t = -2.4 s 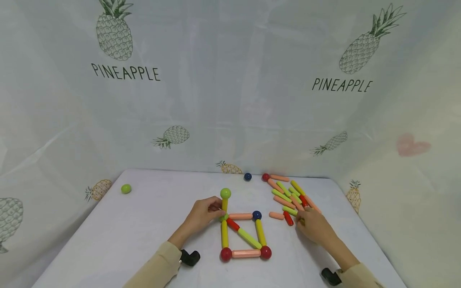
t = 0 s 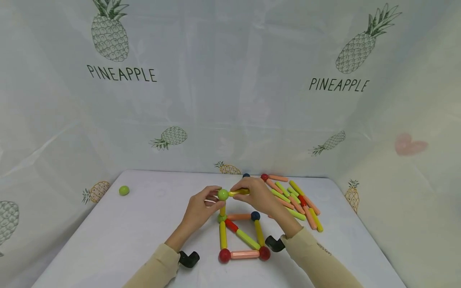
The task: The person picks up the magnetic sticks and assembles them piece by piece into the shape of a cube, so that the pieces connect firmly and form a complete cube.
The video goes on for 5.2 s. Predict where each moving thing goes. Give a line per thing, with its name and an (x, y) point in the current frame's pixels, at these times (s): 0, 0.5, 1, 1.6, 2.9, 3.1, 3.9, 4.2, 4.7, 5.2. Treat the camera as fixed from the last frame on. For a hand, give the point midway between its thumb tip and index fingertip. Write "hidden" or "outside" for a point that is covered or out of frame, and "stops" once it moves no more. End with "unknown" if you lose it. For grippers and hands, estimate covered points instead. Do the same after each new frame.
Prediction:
blue magnetic ball: (246, 175) (246, 175) (246, 175) (246, 175) (253, 181) (257, 184) (258, 189) stops
left hand: (224, 198) (226, 196) (230, 197) (232, 196) (231, 196) (231, 196) (232, 196) (235, 196) (239, 196) (251, 191)
right hand: (232, 197) (235, 198) (238, 198) (249, 192) (253, 185) (257, 186) (259, 193) stops

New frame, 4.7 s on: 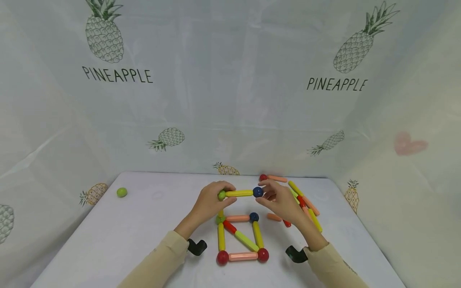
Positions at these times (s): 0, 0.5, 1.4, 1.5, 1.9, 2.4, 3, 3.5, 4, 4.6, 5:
short lime magnetic stick: hidden hidden hidden hidden hidden (288, 211) (275, 202) (256, 205) stops
left hand: (237, 197) (249, 193) (258, 193) (258, 193) (258, 193) (258, 193) (259, 193) (259, 194) (259, 195) (247, 195) (231, 197)
right hand: (259, 195) (259, 196) (262, 195) (262, 195) (265, 194) (292, 213) (276, 208) (258, 208) stops

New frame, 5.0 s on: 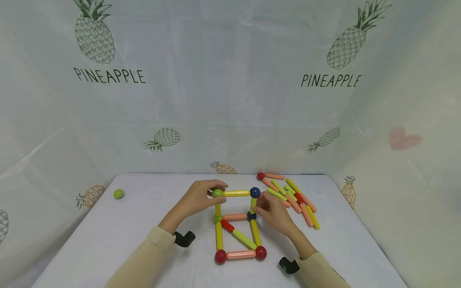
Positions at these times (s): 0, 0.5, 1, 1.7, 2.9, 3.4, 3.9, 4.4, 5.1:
short pink magnetic stick: hidden hidden (271, 214) (239, 209) (226, 203) stops
long pink magnetic stick: (283, 202) (283, 202) (283, 202) (283, 202) (283, 202) (283, 202) (275, 202) (278, 213) (250, 217)
short red magnetic stick: (283, 219) (283, 219) (283, 219) (283, 219) (283, 219) (283, 219) (283, 221) (286, 226) (287, 228)
right hand: (255, 209) (255, 210) (270, 217) (239, 212) (242, 210) (289, 210) (282, 208) (282, 217) (250, 220)

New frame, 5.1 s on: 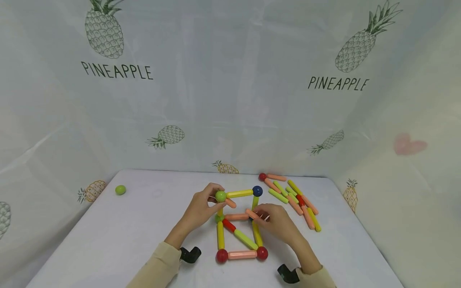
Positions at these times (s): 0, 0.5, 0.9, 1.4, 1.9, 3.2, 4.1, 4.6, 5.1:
long pink magnetic stick: (255, 217) (244, 213) (244, 212) (242, 211) (243, 210) stops
right hand: (253, 220) (242, 218) (244, 216) (242, 216) (247, 211) (260, 198) (265, 198) (297, 206) (285, 202)

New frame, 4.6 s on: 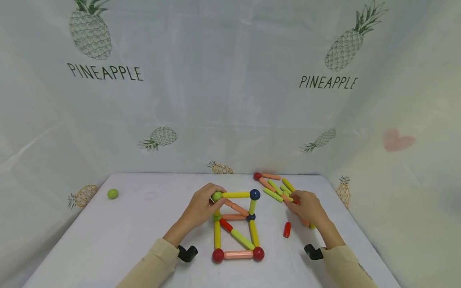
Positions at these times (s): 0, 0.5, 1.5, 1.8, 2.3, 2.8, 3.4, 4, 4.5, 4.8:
long yellow magnetic stick: (236, 195) (236, 195) (236, 196) (236, 195) (236, 196) (236, 195) (239, 195) (237, 195) (235, 196) (226, 198)
blue magnetic ball: (255, 194) (255, 194) (255, 195) (255, 195) (255, 195) (255, 194) (256, 196) (256, 196) (254, 196) (244, 192)
short lime magnetic stick: (253, 207) (253, 207) (253, 207) (253, 207) (253, 207) (253, 207) (253, 207) (253, 207) (252, 208) (243, 206)
short pink magnetic stick: (228, 202) (228, 203) (227, 204) (229, 204) (228, 204) (228, 203) (233, 205) (227, 203) (226, 203) (218, 207)
long pink magnetic stick: (241, 210) (241, 210) (241, 210) (241, 210) (241, 210) (241, 210) (241, 210) (241, 210) (240, 211) (231, 212)
long lime magnetic stick: (273, 195) (272, 194) (274, 210) (270, 216) (263, 214) (262, 213) (262, 215) (262, 215) (261, 215) (255, 210)
left hand: (227, 200) (227, 200) (227, 200) (227, 201) (227, 201) (227, 200) (237, 198) (224, 209) (219, 220) (211, 226)
right hand: (291, 203) (279, 200) (275, 213) (272, 216) (265, 215) (265, 213) (266, 216) (266, 216) (264, 210) (257, 208)

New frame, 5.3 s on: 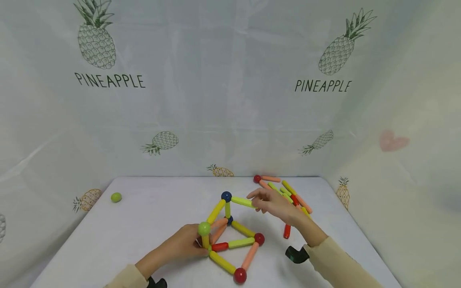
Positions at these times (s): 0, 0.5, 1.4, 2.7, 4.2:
magnetic stick and ball frame: (230, 239) (242, 242) stops
long yellow magnetic stick: (215, 212) (227, 221) stops
red magnetic ball: (257, 179) (257, 179) (257, 179) (256, 180) (263, 197)
right hand: (252, 203) (256, 201) (257, 203) (258, 183) (263, 203)

